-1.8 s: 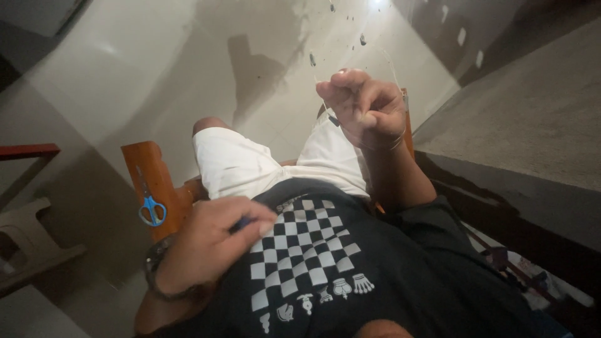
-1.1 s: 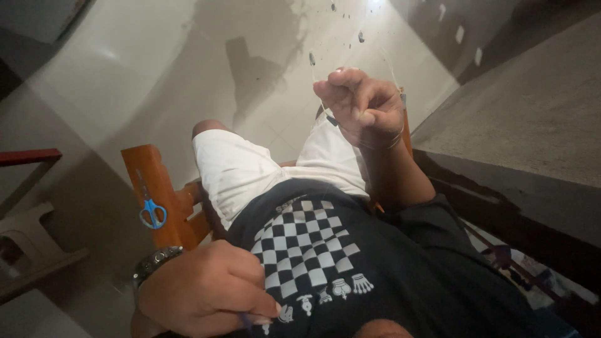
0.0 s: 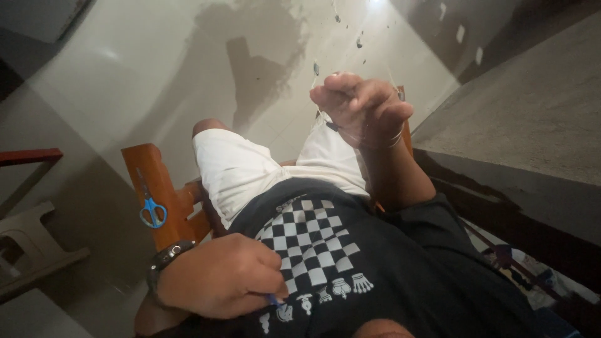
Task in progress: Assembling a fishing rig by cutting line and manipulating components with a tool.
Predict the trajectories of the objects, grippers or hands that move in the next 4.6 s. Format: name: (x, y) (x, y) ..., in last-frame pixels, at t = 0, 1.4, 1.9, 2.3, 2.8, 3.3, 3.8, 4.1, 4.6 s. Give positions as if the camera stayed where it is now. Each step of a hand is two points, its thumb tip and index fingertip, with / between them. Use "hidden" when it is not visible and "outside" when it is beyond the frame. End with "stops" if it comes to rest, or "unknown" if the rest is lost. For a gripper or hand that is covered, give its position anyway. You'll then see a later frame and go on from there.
blue-handled scissors: (149, 201) (149, 201) (140, 197) (145, 224) (161, 165) (313, 127) (337, 119) (342, 114) (337, 126)
blue netting needle: (272, 300) (403, 325) hidden hidden hidden hidden hidden hidden hidden
fishing line with lead sinkers: (332, 124) (336, 122) (336, 121) (336, 121) (336, 120) (346, 113) (346, 115) stops
left hand: (278, 303)/(285, 301) outside/(289, 326) (151, 195)/(143, 190) (154, 239)/(145, 233) (173, 190)/(162, 170) (254, 117)/(293, 121) (274, 118)/(314, 120) (283, 120)/(316, 116) (281, 133)/(309, 127)
right hand: (409, 113)/(355, 110) (401, 116)/(358, 102) (374, 72)/(380, 86) (344, 107)/(353, 94) (397, 129)/(351, 106) (397, 131)/(360, 102) (396, 130)/(358, 102) (396, 130)/(356, 103) (394, 133)/(353, 106)

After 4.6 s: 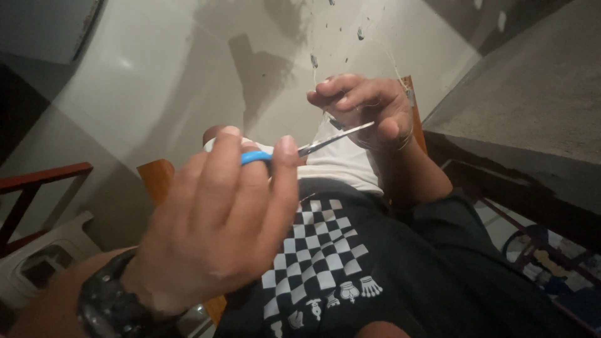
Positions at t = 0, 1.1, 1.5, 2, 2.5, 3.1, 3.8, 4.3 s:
blue-handled scissors: (300, 151) (177, 219) stops
fishing line with lead sinkers: (335, 122) (331, 135) (314, 132) (321, 142) (330, 199) (326, 169) (345, 156) (348, 149)
left hand: (260, 150)/(287, 143) (184, 226)/(170, 218) (309, 159)/(327, 156) (321, 132)/(316, 132) (312, 204)/(308, 203) (302, 164)/(297, 166) (314, 248)/(317, 253) (283, 329)/(302, 324)
right hand: (390, 132)/(342, 108) (372, 79)/(336, 82) (358, 89)/(324, 79) (356, 85)/(345, 74) (301, 28)/(300, 19) (363, 73)/(307, 66) (388, 68)/(297, 86) (378, 71)/(301, 76)

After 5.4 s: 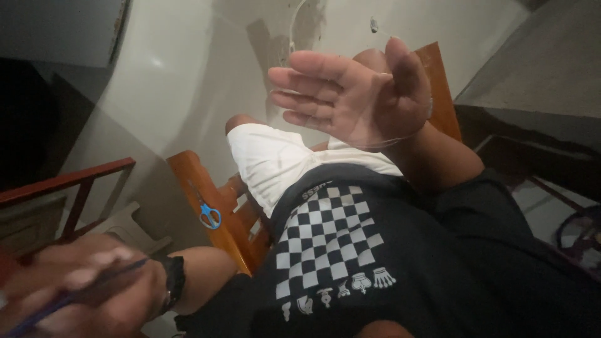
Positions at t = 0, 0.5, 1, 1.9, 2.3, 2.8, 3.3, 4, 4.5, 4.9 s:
blue netting needle: (75, 297) (251, 201) (275, 132) (314, 136) (358, 157) (293, 225) (238, 284) (251, 336) (296, 326) (348, 288)
fishing line with lead sinkers: (362, 136) (361, 139) (354, 142) (371, 147) (385, 142) (349, 141) (336, 141) (327, 125) (318, 124) (314, 131)
left hand: (42, 327)/(63, 308) (250, 207)/(257, 193) (263, 129)/(282, 129) (328, 128)/(324, 129) (359, 146)/(359, 158) (208, 255)/(181, 219) (239, 266)/(251, 265) (287, 329)/(298, 314) (318, 329)/(342, 323) (366, 287)/(379, 280)
right hand: (397, 42)/(296, 63) (415, 40)/(296, 67) (414, 38)/(289, 73) (414, 36)/(289, 77) (390, 35)/(277, 73) (329, 84)/(307, 98) (322, 102)/(307, 109) (325, 118)/(317, 109) (323, 120)/(310, 113) (336, 123)/(329, 122)

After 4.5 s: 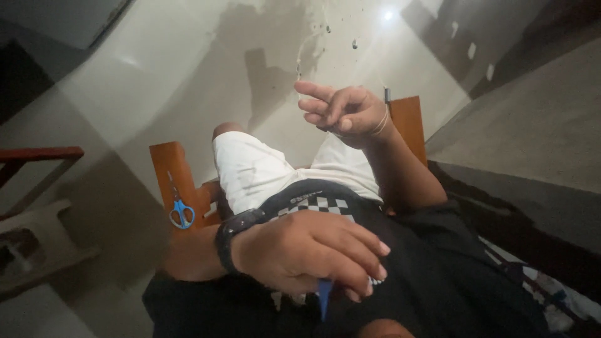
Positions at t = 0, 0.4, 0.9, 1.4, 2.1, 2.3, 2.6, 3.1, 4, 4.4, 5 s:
blue netting needle: (324, 291) (360, 270) (288, 216) (285, 154) (326, 127) (333, 128) (344, 128) (321, 133) (341, 135) (362, 130) (338, 144)
fishing line with lead sinkers: (336, 133) (330, 140) (333, 148) (335, 148) (340, 145) (342, 145) (344, 146) (344, 144) (341, 148) (395, 128) (348, 135)
left hand: (348, 290)/(367, 290) (377, 270)/(390, 262) (304, 212)/(323, 184) (274, 152)/(290, 138) (313, 134)/(315, 127) (321, 134)/(319, 128) (339, 137)/(339, 122) (319, 139)/(311, 133) (338, 143)/(333, 133) (373, 132)/(377, 124) (354, 151)/(358, 120)
right hand: (340, 132)/(333, 123) (350, 137)/(347, 134) (361, 142)/(356, 144) (361, 148)/(358, 150) (368, 146)/(364, 146) (369, 145)/(366, 145) (369, 144)/(368, 144) (373, 143)/(367, 144) (365, 149)/(365, 150) (360, 142)/(363, 139) (357, 136)/(356, 136)

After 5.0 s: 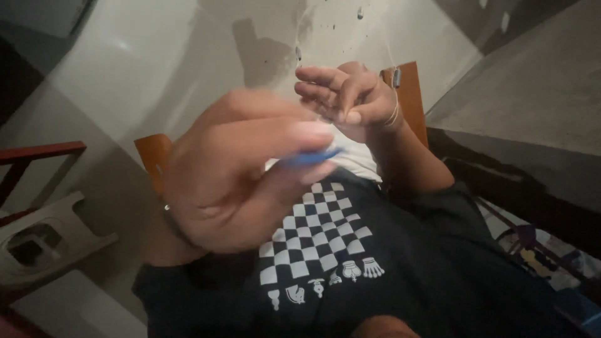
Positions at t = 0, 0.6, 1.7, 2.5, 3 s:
blue netting needle: (305, 159) (275, 127) (318, 122) (320, 181) hidden
left hand: (328, 163)/(326, 131) (295, 138)/(299, 136) (330, 171)/(338, 152) (312, 236)/(318, 231) (271, 211)/(278, 215)
right hand: (348, 121)/(347, 121) (351, 123)/(351, 120) (351, 115)/(350, 113) (345, 111)/(347, 107) (344, 108)/(344, 102)

